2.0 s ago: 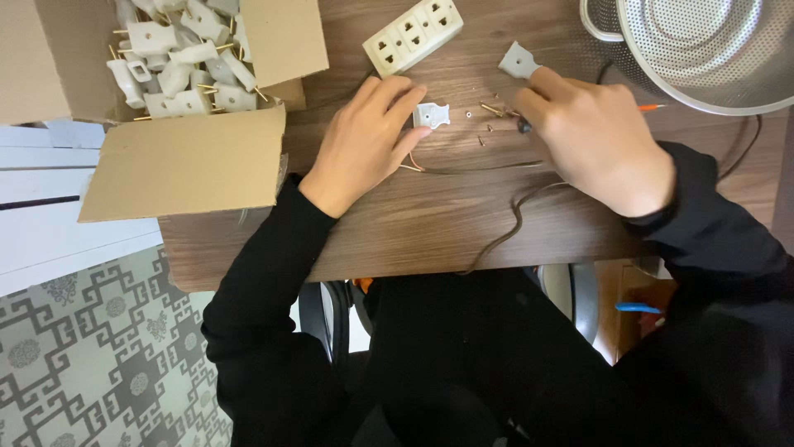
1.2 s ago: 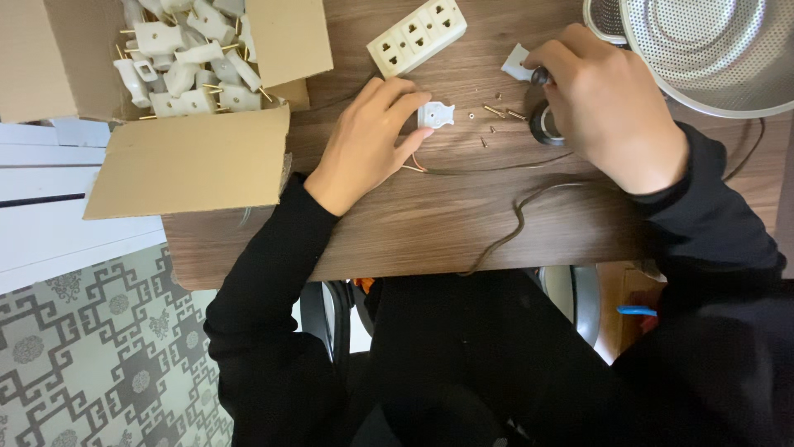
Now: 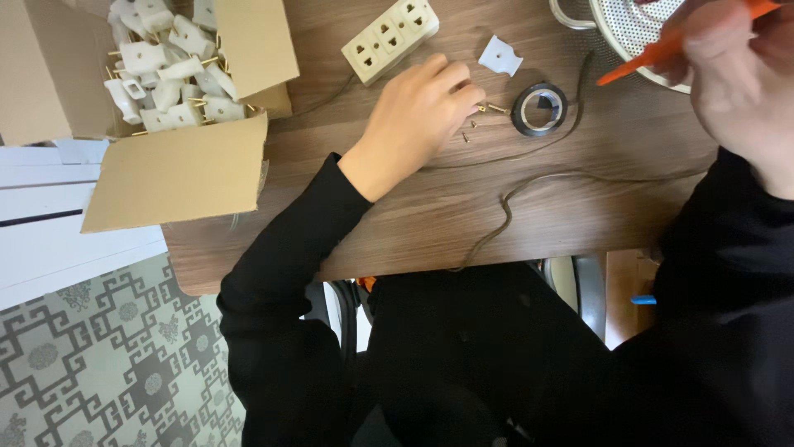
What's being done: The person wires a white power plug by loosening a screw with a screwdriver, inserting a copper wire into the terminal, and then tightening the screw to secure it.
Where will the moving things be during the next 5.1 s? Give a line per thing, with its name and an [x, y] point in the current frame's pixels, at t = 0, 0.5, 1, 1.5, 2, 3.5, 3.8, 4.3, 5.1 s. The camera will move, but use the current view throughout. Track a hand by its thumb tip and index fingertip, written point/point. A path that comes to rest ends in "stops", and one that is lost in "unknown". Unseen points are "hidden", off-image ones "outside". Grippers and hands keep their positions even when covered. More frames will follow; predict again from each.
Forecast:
orange screwdriver: [676, 45] [620, 44] [518, 78] [529, 65] [557, 53] [567, 16] [569, 14] [583, 9] [590, 17]
brass plug pin: [480, 108] [480, 108] [480, 108] [480, 108] [480, 108] [480, 108] [480, 108] [480, 108] [481, 64]
small terminal screw: [476, 91] [476, 91] [476, 91] [476, 91] [480, 90] [475, 55] [477, 55] [483, 50] [491, 57]
left hand: [470, 104]/[466, 103] [473, 99]/[461, 99] [457, 102]/[448, 95] [452, 98]/[462, 77] [483, 100]/[481, 100] [471, 66]/[476, 60] [473, 69]/[477, 59] [467, 79]/[470, 77] [482, 72]/[486, 59]
right hand: [703, 0]/[657, 34] [559, 55]/[592, 51] [475, 94]/[499, 82] [482, 81]/[509, 72] [522, 48]/[543, 62] outside/[561, 14] outside/[571, 14] outside/[592, 5] outside/[603, 10]

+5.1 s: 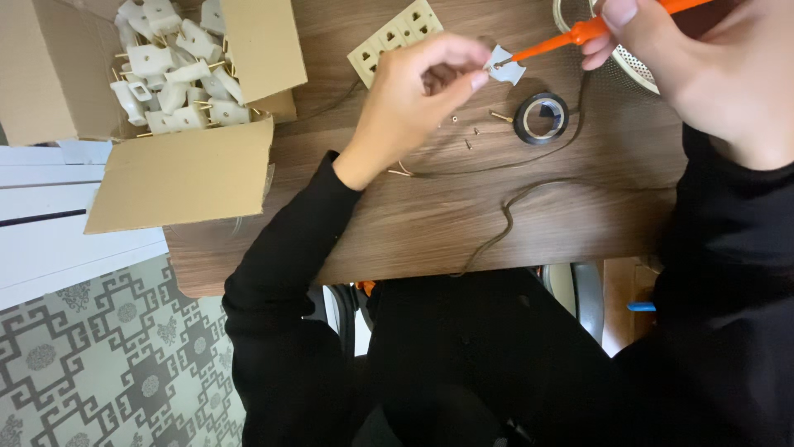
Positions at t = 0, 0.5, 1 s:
right hand: outside/[606, 23] outside/[596, 35] [595, 3]/[593, 39]

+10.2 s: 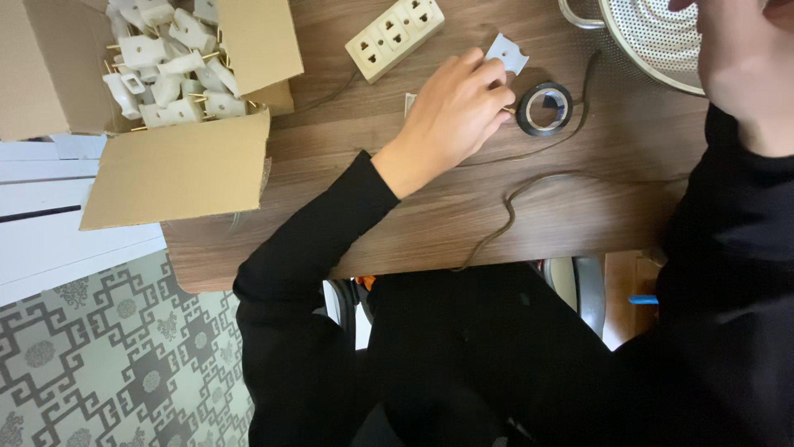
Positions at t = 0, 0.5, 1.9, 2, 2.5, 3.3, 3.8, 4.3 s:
orange screwdriver: hidden [564, 73] [609, 10] [604, 12] [591, 21] [592, 22] [596, 21] [591, 26]
brass plug pin: [507, 109] [452, 76] [463, 63] [468, 67] [474, 76] [475, 77] [472, 76] [470, 73]
small terminal screw: [480, 122] [480, 122] [495, 46] [490, 46] [478, 56] stops
left hand: [510, 114]/[498, 110] [452, 80]/[465, 54] [462, 64]/[474, 46] [465, 66]/[479, 48] [471, 75]/[487, 57] [473, 76]/[489, 55] [471, 72]/[485, 57] [469, 68]/[480, 64]
right hand: [731, 46]/[682, 13] [566, 56]/[572, 66] outside/[646, 38] outside/[650, 31] outside/[641, 16] outside/[636, 18] outside/[638, 20] outside/[657, 6]

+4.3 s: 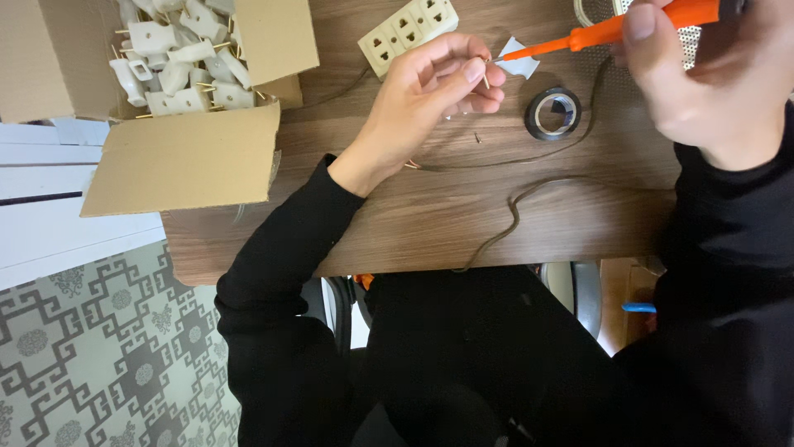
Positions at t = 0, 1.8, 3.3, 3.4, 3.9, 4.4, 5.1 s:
orange screwdriver: [604, 32] outside [570, 36] [569, 36] [567, 29] stops
brass plug pin: [484, 73] [462, 49] [449, 37] [449, 37] [446, 30] [455, 38] [456, 41]
small terminal screw: [488, 61] [456, 36] [444, 24] [444, 25] [442, 17] [451, 18] [452, 21]
left hand: [483, 68]/[494, 65] [457, 51]/[468, 39] [439, 36]/[453, 24] [440, 37]/[451, 26] [439, 31]/[448, 12] [449, 38]/[462, 16] [452, 40]/[463, 15]
right hand: outside/[670, 16] [606, 1]/[629, 28] [590, 24]/[568, 21] [591, 23]/[567, 22] [591, 13]/[564, 17] [598, 11]/[573, 13] [596, 16]/[572, 15]

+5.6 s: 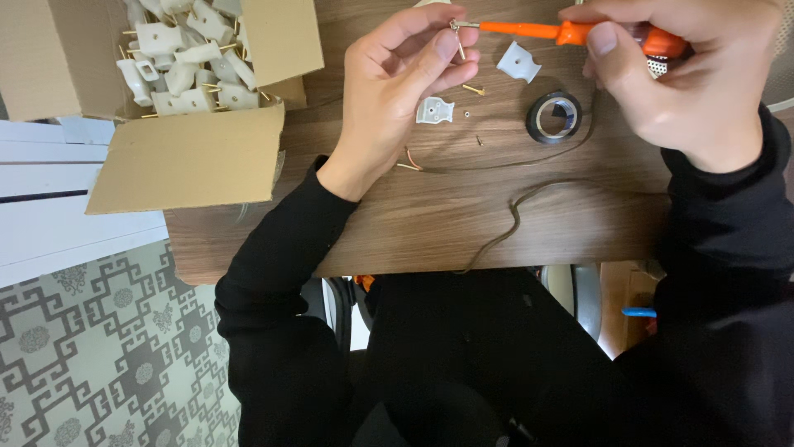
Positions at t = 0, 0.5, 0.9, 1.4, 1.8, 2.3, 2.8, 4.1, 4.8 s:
orange screwdriver: [574, 34] [572, 32] [564, 30] [564, 30] outside outside [521, 104] [530, 40] [516, 56]
brass plug pin: [459, 42] [461, 43] [454, 45] [450, 50] [429, 46] [452, 64] [425, 16] [469, 55] [470, 55]
left hand: [455, 45]/[464, 18] [456, 44]/[464, 17] [450, 39]/[458, 38] [448, 44]/[455, 42] [424, 32]/[434, 26] [454, 51]/[458, 39] [417, 24]/outside [469, 51]/[470, 21] [472, 64]/[474, 37]
right hand: [601, 16]/[574, 23] [598, 15]/[571, 21] [581, 26]/[558, 21] [583, 30]/[561, 26] outside outside [523, 117]/[536, 101] [489, 38]/[492, 21] [481, 59]/[486, 49]

